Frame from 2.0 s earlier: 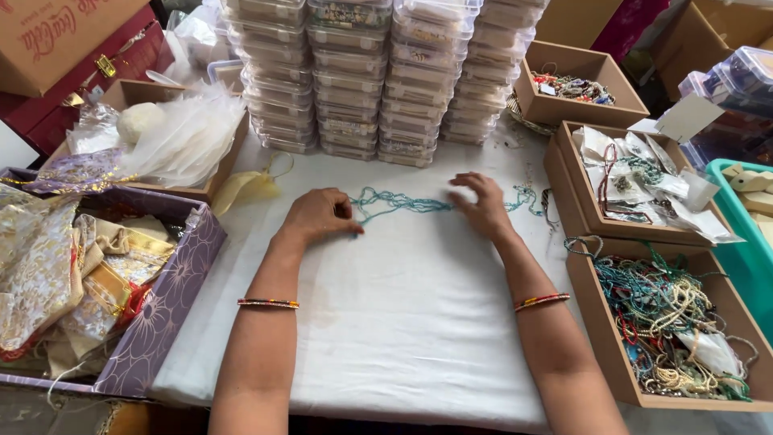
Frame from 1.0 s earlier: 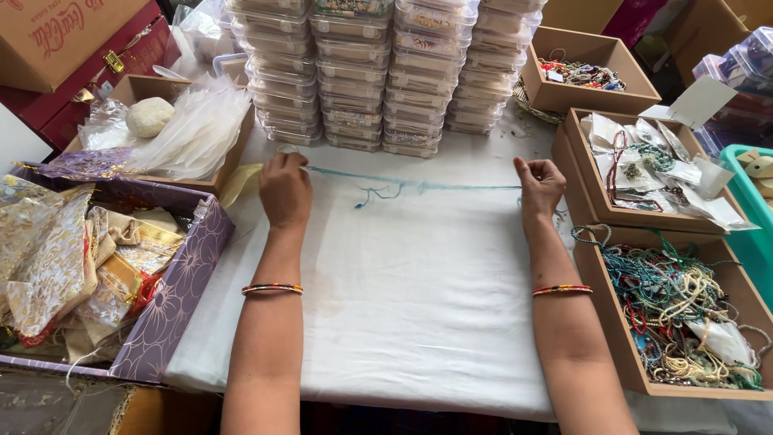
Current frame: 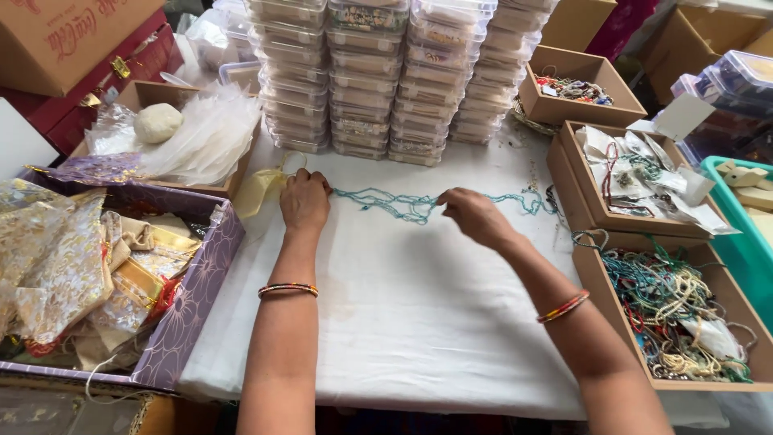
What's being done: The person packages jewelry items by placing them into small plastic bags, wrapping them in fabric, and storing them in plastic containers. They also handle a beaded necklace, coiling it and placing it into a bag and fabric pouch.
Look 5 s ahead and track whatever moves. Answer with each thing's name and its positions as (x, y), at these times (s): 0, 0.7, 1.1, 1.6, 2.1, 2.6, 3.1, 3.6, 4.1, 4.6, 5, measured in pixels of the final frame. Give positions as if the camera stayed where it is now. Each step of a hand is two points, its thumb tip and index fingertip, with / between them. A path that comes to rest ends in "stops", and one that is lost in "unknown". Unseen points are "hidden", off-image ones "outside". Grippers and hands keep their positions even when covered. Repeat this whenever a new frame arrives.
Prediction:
teal beaded necklace: (413, 205) (414, 197) (419, 185) (430, 173) (413, 179) (426, 187) (447, 194) (435, 175) (442, 186) (428, 192) (465, 192)
left hand: (327, 188)/(323, 184) (328, 175)/(326, 172) (337, 171)/(345, 158) (348, 172)/(355, 160) (275, 163)/(280, 159) (307, 173)/(316, 160) (362, 178)/(378, 163) (292, 157)/(297, 142) (307, 182)/(309, 170) (335, 185)/(329, 184) (371, 196)/(369, 194)
right hand: (443, 209)/(439, 201) (437, 194)/(437, 184) (475, 174)/(473, 174) (487, 170)/(481, 167) (501, 184)/(502, 171) (528, 186)/(517, 178) (368, 204)/(371, 166) (502, 177)/(496, 176) (544, 179)/(546, 175) (479, 189)/(476, 188) (415, 205)/(413, 162)

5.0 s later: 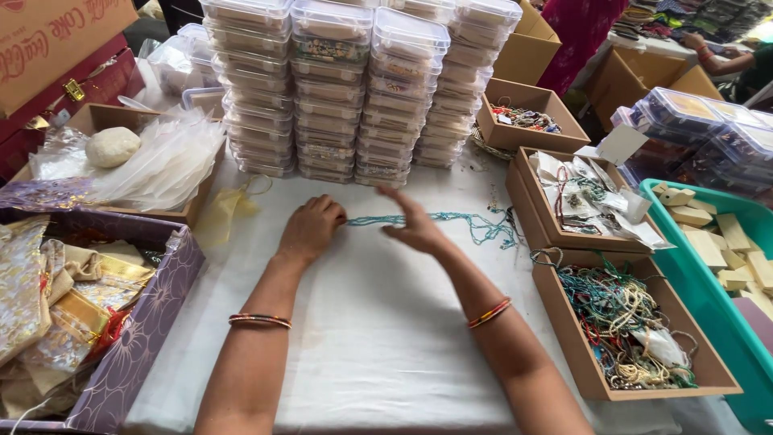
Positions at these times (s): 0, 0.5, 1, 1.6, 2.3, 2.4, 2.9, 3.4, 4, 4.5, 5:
teal beaded necklace: (432, 217) (447, 218) (440, 224) (440, 225) (401, 223) (376, 224) (379, 204) (378, 230) (374, 228) (370, 207) (368, 210)
left hand: (341, 222)/(339, 219) (365, 220)/(369, 229) (361, 202)/(366, 207) (362, 195)/(372, 197) (363, 199)/(375, 198) (359, 193)/(369, 188) (363, 191)/(383, 207) (377, 209)/(379, 234) (377, 214)/(370, 230) (371, 209)/(375, 209) (371, 210)/(370, 215)
right hand: (384, 230)/(382, 188) (379, 217)/(386, 217) (380, 221)/(380, 226) (378, 230)/(381, 233) (377, 230)/(384, 231) (372, 237)/(383, 237) (383, 219)/(383, 221) (386, 213)/(391, 215) (386, 214)/(388, 210) (389, 216)/(388, 214) (374, 240)/(370, 239)

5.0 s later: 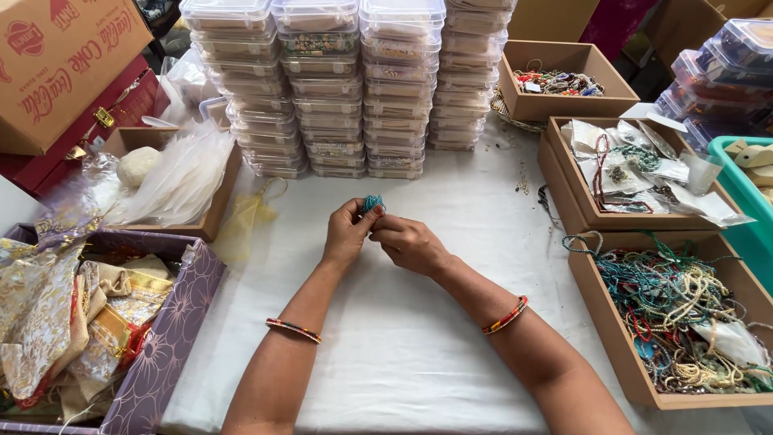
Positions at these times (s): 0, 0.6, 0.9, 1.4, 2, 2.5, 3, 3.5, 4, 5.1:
teal beaded necklace: (372, 205) (383, 222) (377, 218) (377, 220) (381, 209) (378, 213) (384, 218) (387, 221) (392, 216) (390, 226)
left hand: (376, 205)/(377, 210) (383, 229)/(388, 226) (382, 222)/(382, 214) (383, 223)/(381, 216) (379, 211)/(379, 206) (377, 216)/(377, 211) (382, 220)/(381, 211) (376, 212)/(374, 205) (392, 225)/(391, 199) (172, 175)/(176, 170)
right hand: (380, 237)/(375, 237) (385, 220)/(378, 201) (385, 221)/(376, 209) (384, 220)/(378, 210) (389, 210)/(384, 194) (384, 220)/(384, 214) (388, 218)/(379, 205) (390, 217)/(385, 207) (400, 208)/(389, 205) (393, 221)/(386, 214)

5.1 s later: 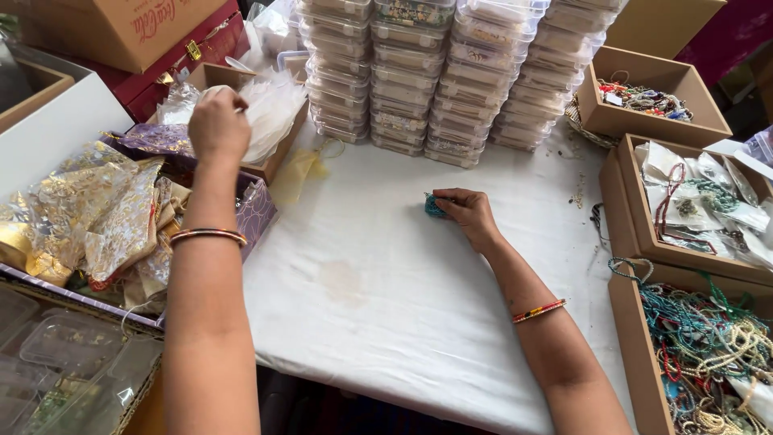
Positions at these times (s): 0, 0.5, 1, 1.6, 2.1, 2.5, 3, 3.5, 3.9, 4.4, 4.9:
teal beaded necklace: (434, 205) (433, 209) (432, 210) (431, 212) (430, 212) (431, 210) (429, 206) (428, 203) (429, 203) (418, 206) (429, 203)
small clear plastic bag: hidden hidden hidden (227, 110) (239, 109) (306, 96) (418, 198) stops
left hand: (246, 114)/(250, 110) (244, 115)/(243, 103) (245, 111)/(242, 109) (262, 123)/(265, 121) (258, 112)/(257, 103) (321, 109)/(319, 99) (418, 189)/(420, 183) (414, 191)/(412, 176) (416, 195)/(416, 179) (411, 197)/(424, 167) (411, 197)/(415, 157)
right hand: (438, 201)/(433, 194) (437, 204)/(432, 196) (434, 204)/(429, 196) (434, 207)/(429, 198) (433, 207)/(428, 199) (433, 206)/(429, 197) (431, 204)/(427, 192) (426, 207)/(422, 193) (425, 208)/(425, 194) (419, 214)/(413, 196) (425, 210)/(425, 191)

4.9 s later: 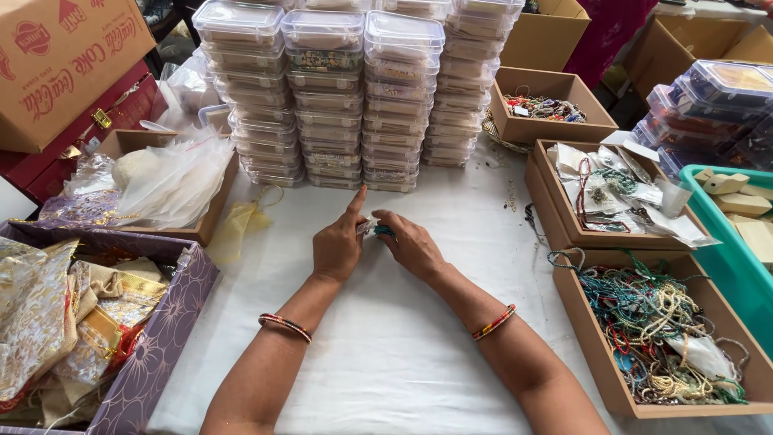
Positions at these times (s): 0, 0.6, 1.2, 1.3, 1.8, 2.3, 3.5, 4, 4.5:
teal beaded necklace: (382, 230) (381, 231) (382, 231) (380, 233) hidden hidden (369, 230) (351, 213) (353, 205)
small clear plastic bag: (366, 228) (368, 231) (362, 228) (364, 229) (363, 238) (365, 233) (369, 231) (351, 210) (351, 203)
left hand: (363, 227)/(360, 188) (364, 225)/(373, 207) (361, 224)/(357, 186) (361, 224)/(358, 187) (369, 236)/(371, 195) (372, 246)/(373, 214) (391, 244)/(380, 218) (382, 224)/(368, 197) (385, 221)/(355, 189)
right hand: (379, 237)/(376, 219) (380, 235)/(376, 222) (379, 236)/(375, 222) (378, 239)/(374, 226) (380, 242)/(369, 237) (382, 234)/(376, 224) (378, 221)/(386, 221) (406, 198)/(403, 196) (374, 240)/(381, 207)

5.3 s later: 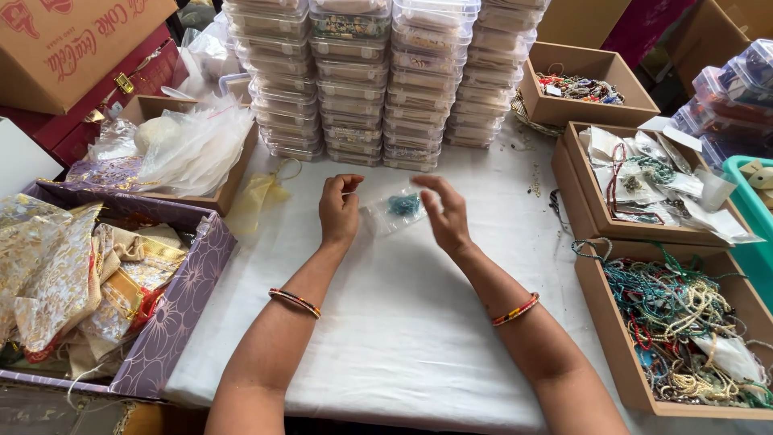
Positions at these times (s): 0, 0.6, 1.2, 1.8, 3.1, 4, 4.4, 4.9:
teal beaded necklace: (403, 205) (394, 207) (395, 212) (387, 225) (389, 210) (389, 204) (396, 209) (389, 216)
small clear plastic bag: (394, 210) (389, 213) (395, 209) (382, 225) (387, 213) (386, 207) (396, 213) (388, 208)
left hand: (353, 196)/(362, 180) (371, 198)/(370, 190) (383, 191)/(377, 190) (344, 176)/(355, 171) (364, 182)/(367, 184) (360, 180)/(367, 181) (381, 234)/(395, 193) (376, 201)/(365, 179)
right hand: (413, 199)/(414, 181) (387, 222)/(404, 180) (409, 203)/(412, 192) (381, 237)/(389, 192) (378, 231)/(389, 198) (383, 231)/(387, 205) (410, 219)/(406, 198) (429, 184)/(440, 165)

